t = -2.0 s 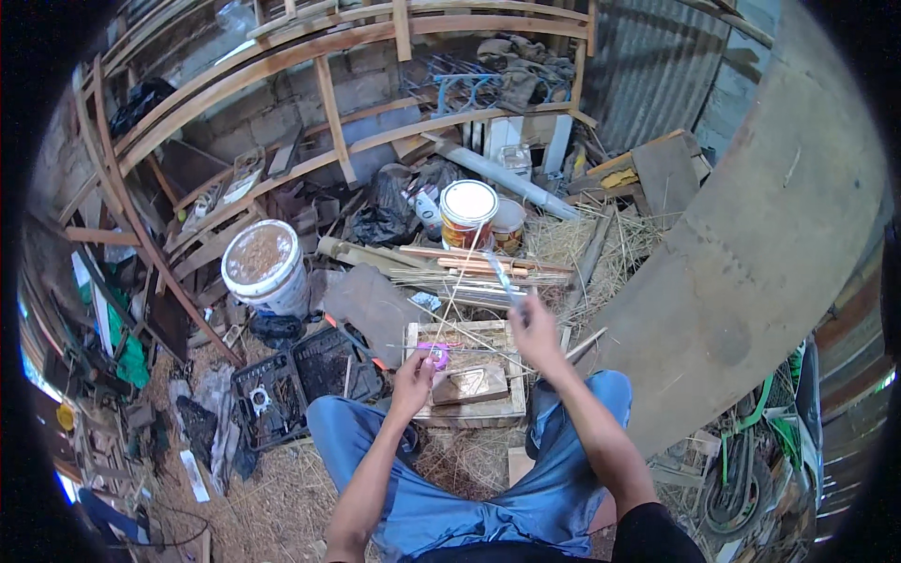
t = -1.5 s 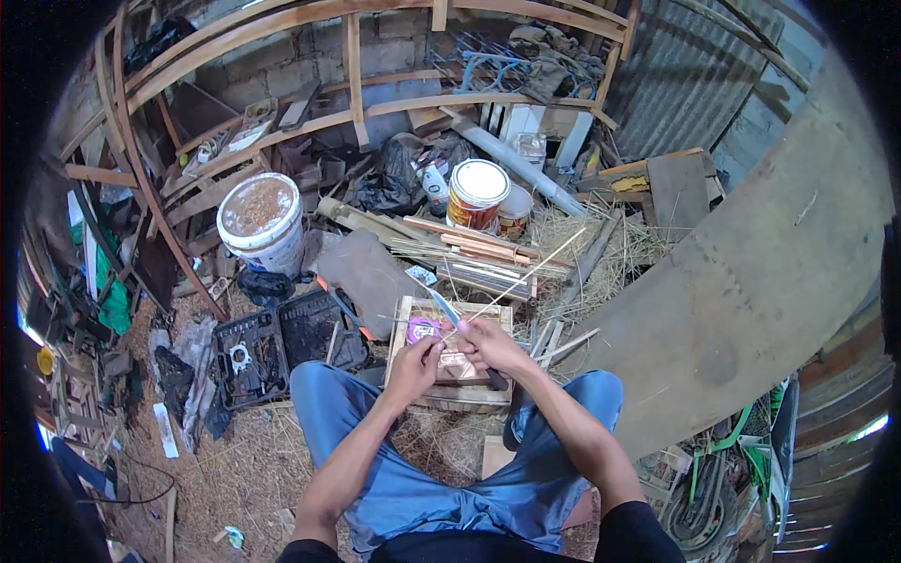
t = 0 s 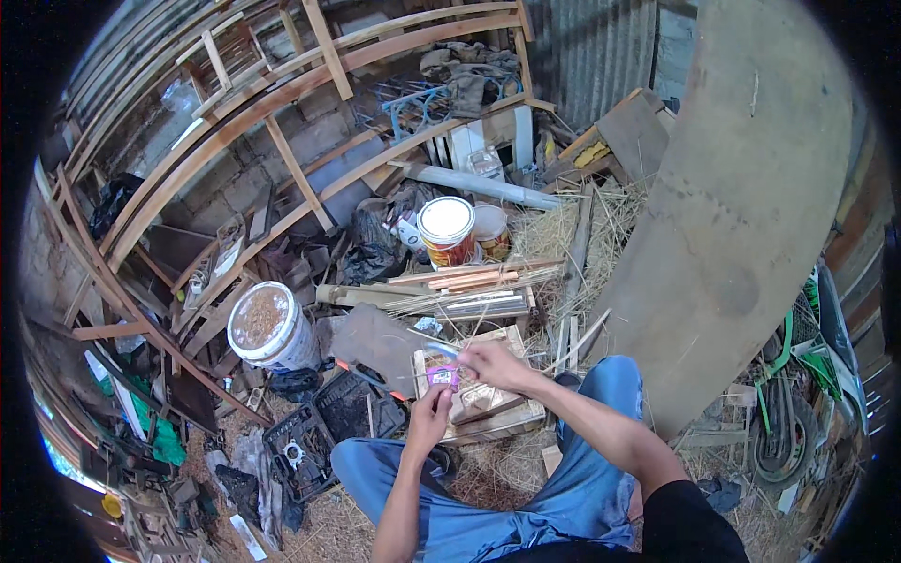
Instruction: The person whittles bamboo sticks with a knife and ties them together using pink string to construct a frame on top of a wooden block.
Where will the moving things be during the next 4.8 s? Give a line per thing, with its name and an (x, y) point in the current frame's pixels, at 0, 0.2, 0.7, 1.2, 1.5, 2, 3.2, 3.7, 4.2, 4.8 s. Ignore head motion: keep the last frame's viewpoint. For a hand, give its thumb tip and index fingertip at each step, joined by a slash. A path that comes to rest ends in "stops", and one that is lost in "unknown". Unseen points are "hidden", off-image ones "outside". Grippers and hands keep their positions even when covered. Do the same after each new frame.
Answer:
knife with dark handle: (459, 356) (455, 364) (500, 332) (478, 340) (472, 348) (463, 375) (501, 314) (543, 287) (491, 310) (472, 341)
thin bamboo stick: (472, 342) (471, 343) (497, 335) (413, 349) (467, 328) (492, 326) (476, 326) (435, 318) (479, 323) (469, 327)
left hand: (447, 388)/(452, 388) (449, 386)/(452, 382) (449, 390)/(451, 382) (423, 376)/(425, 370) (449, 390)/(447, 387) (455, 392)/(457, 386) (440, 386)/(439, 385) (418, 384)/(422, 382) (444, 386)/(445, 374) (447, 383)/(445, 370)
right hand: (459, 350)/(460, 364) (457, 360)/(463, 374) (503, 318)/(502, 330) (490, 332)/(488, 328) (476, 353)/(470, 348) (458, 366)/(467, 387) (477, 320)/(482, 318) (523, 290)/(535, 304) (494, 310)/(493, 311) (478, 341)/(476, 342)

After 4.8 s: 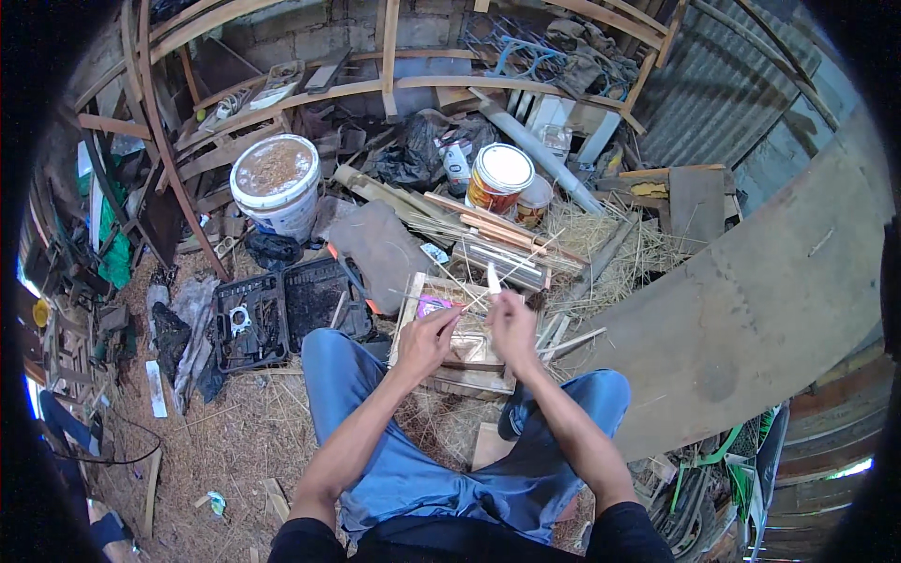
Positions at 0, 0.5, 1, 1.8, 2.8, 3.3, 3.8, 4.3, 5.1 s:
knife with dark handle: (496, 290) (513, 279) (539, 269) (491, 297) (489, 306) (547, 273) (499, 302) (525, 301) (506, 282)
thin bamboo stick: (504, 276) (511, 279) (494, 297) (410, 254) (534, 257) (465, 294) (488, 293) (420, 312) (458, 304)
left hand: (455, 318)/(459, 305) (452, 318)/(457, 305) (447, 307)/(452, 301) (329, 192)/(331, 187) (475, 291)/(475, 290) (446, 300)/(450, 294) (458, 307)/(461, 301) (405, 324)/(406, 320) (423, 323)/(431, 318)
right hand: (502, 292)/(498, 293) (508, 287)/(503, 289) (535, 271)/(523, 274) (495, 303)/(496, 302) (493, 292)/(486, 276) (546, 265)/(529, 271) (501, 286)/(482, 290) (521, 280)/(504, 276) (512, 282)/(501, 294)

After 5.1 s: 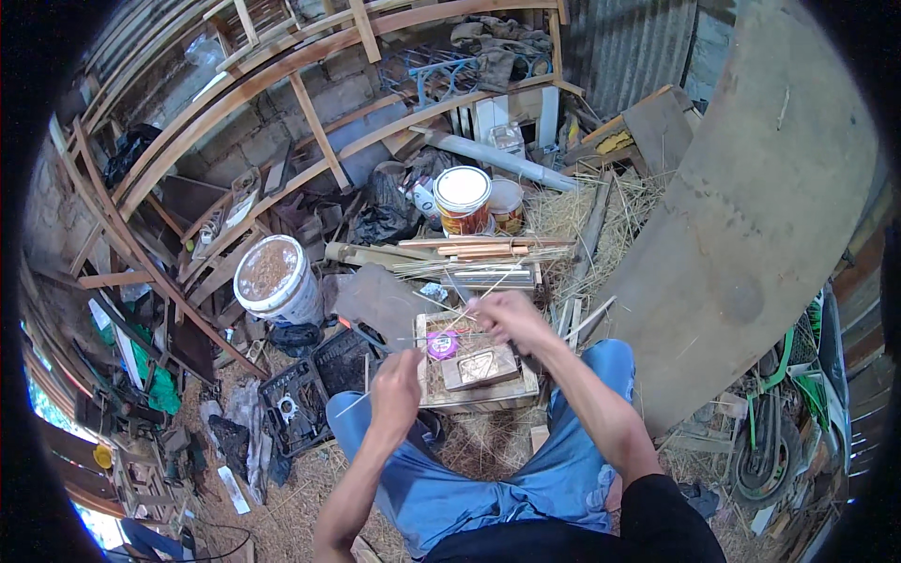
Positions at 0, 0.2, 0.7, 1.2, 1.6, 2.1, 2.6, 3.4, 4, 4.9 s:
knife with dark handle: (472, 301) (541, 277) (464, 331) (496, 303) (507, 286) (502, 284) (487, 314) (490, 305) (506, 296) (534, 268)
thin bamboo stick: (434, 336) (399, 347) (439, 334) (457, 343) (431, 368) (396, 344) (402, 255) (421, 258) (484, 306) (437, 345)
left hand: (410, 363)/(415, 356) (372, 374)/(374, 370) (423, 349)/(428, 346) (431, 364)/(434, 362) (409, 385)/(412, 385) (369, 354)/(372, 352) (413, 313)/(400, 298) (439, 321)/(441, 310) (425, 370)/(431, 358) (381, 403)/(388, 402)
right hand: (475, 299)/(473, 313) (529, 257)/(517, 264) (463, 317)/(451, 310) (493, 284)/(484, 302) (505, 276)/(499, 293) (495, 278)/(502, 281) (467, 320)/(466, 321) (488, 308)/(489, 299) (499, 281)/(491, 295) (533, 256)/(522, 268)

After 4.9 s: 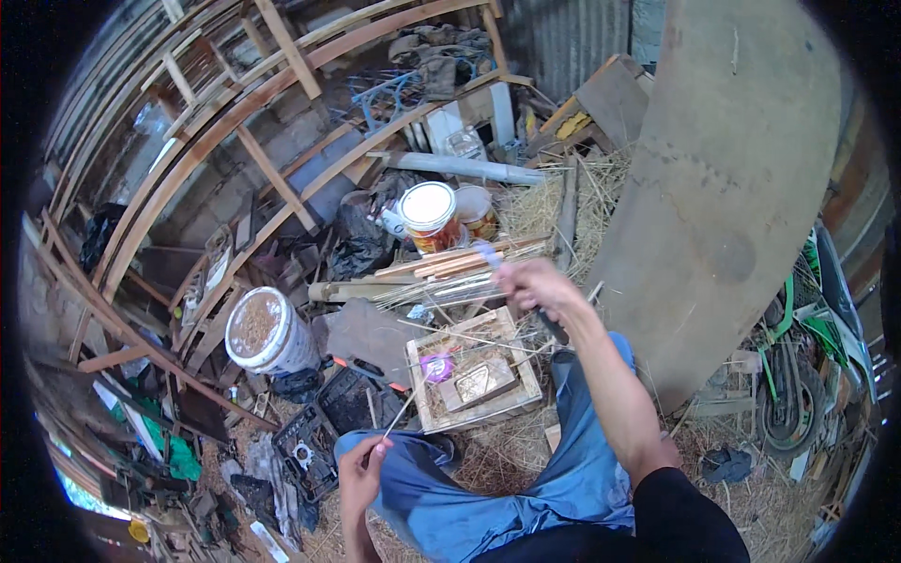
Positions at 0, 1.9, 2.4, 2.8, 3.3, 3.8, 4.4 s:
knife with dark handle: (510, 276) (560, 240) (445, 361) (470, 322) (459, 326) (458, 374) (462, 333)
thin bamboo stick: (427, 372) (410, 375) (455, 326) (452, 355) (397, 353) (446, 308) (466, 332)
left hand: (382, 439)/(389, 437) (386, 449)/(391, 442) (425, 395)/(428, 390) (411, 430)/(417, 429) (386, 425)/(394, 419) (420, 389)/(429, 395) (418, 412)/(429, 421)
right hand: (506, 265)/(498, 278) (549, 222)/(544, 238) (434, 345)/(434, 362) (461, 309)/(464, 325) (468, 315)/(469, 305) (430, 357)/(425, 370) (460, 328)/(458, 341)

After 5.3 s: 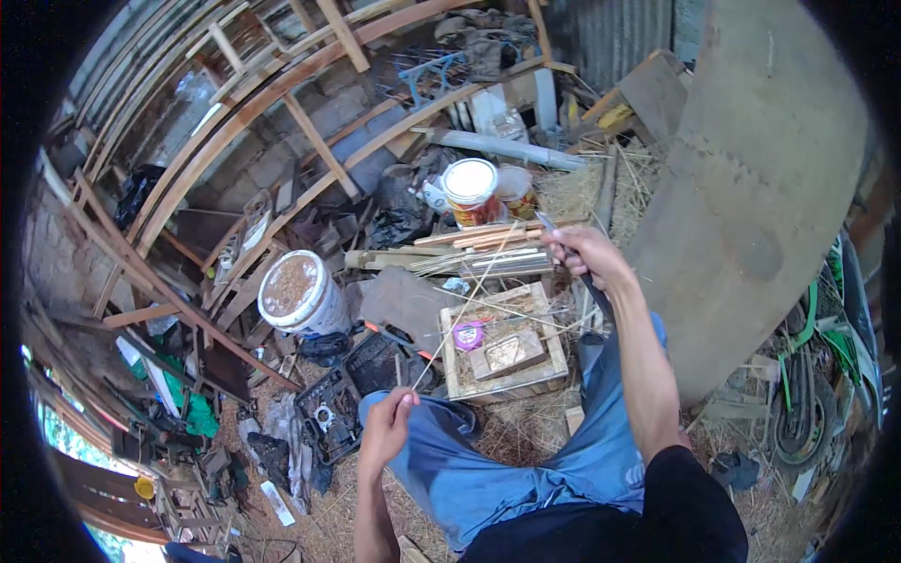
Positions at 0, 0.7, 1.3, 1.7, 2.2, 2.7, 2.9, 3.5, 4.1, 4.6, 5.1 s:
knife with dark handle: (563, 245) (482, 340) (532, 278) (556, 251) (519, 275) (474, 348) (483, 323) (561, 248) (488, 289) (505, 300) (558, 254)
thin bamboo stick: (462, 312) (493, 256) (489, 325) (413, 326) (493, 308) (476, 300) (478, 325) (472, 349) (462, 302) (480, 338) (464, 350)
left hand: (410, 394)/(415, 398) (463, 351)/(473, 357) (434, 400)/(442, 408) (385, 414)/(395, 421) (456, 402)/(464, 407) (461, 358)/(467, 355) (461, 369)/(463, 365) (448, 391)/(449, 388) (464, 328)/(467, 325) (467, 364)/(468, 363) (451, 387)/(457, 387)
right hand: (552, 235)/(542, 243) (465, 332)/(462, 345) (519, 265)/(517, 278) (546, 226)/(540, 246) (515, 251)/(499, 263) (462, 335)/(467, 349) (472, 320)/(482, 334) (549, 247)/(535, 245) (492, 288)/(482, 281) (491, 297)/(497, 316) (545, 244)/(533, 245)

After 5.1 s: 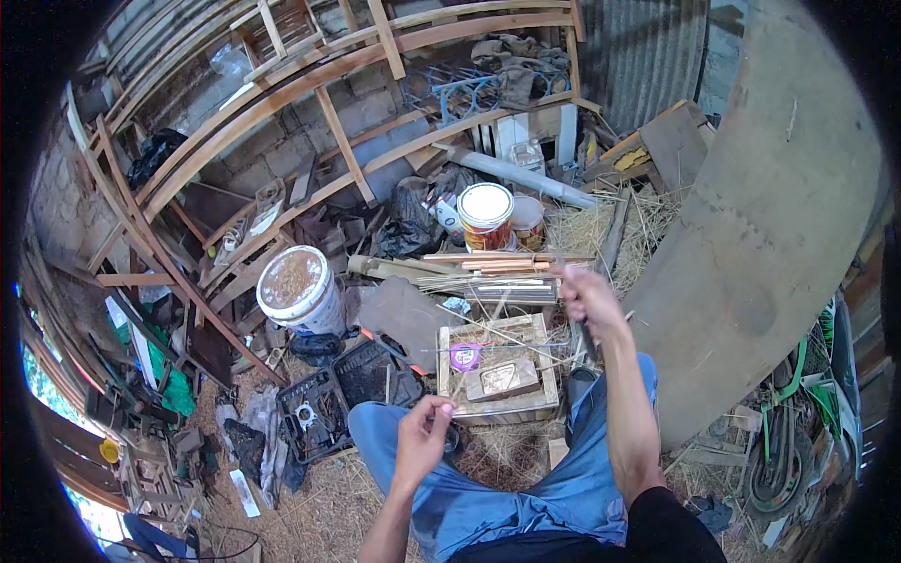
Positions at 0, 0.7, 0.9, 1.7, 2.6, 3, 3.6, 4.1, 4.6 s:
knife with dark handle: (570, 289) (532, 310) (593, 282) (519, 338) (475, 368) (525, 323) (533, 293) (548, 300) (482, 337)
thin bamboo stick: (467, 369) (490, 367) (468, 377) (473, 360) (471, 361) (477, 378) (465, 338) (469, 305) (423, 208)
left hand: (450, 404)/(455, 404) (466, 397)/(467, 395) (448, 404)/(451, 405) (452, 391)/(457, 393) (450, 396)/(456, 401) (453, 404)/(455, 406) (434, 358)/(437, 352) (414, 293)/(425, 282) (453, 303)/(461, 303)
right hand: (559, 277)/(547, 276) (531, 298)/(523, 307) (583, 266)/(571, 263) (509, 321)/(499, 324) (471, 354)/(462, 361) (517, 305)/(514, 320) (519, 299)/(514, 292) (528, 304)/(522, 312) (479, 332)/(476, 337)

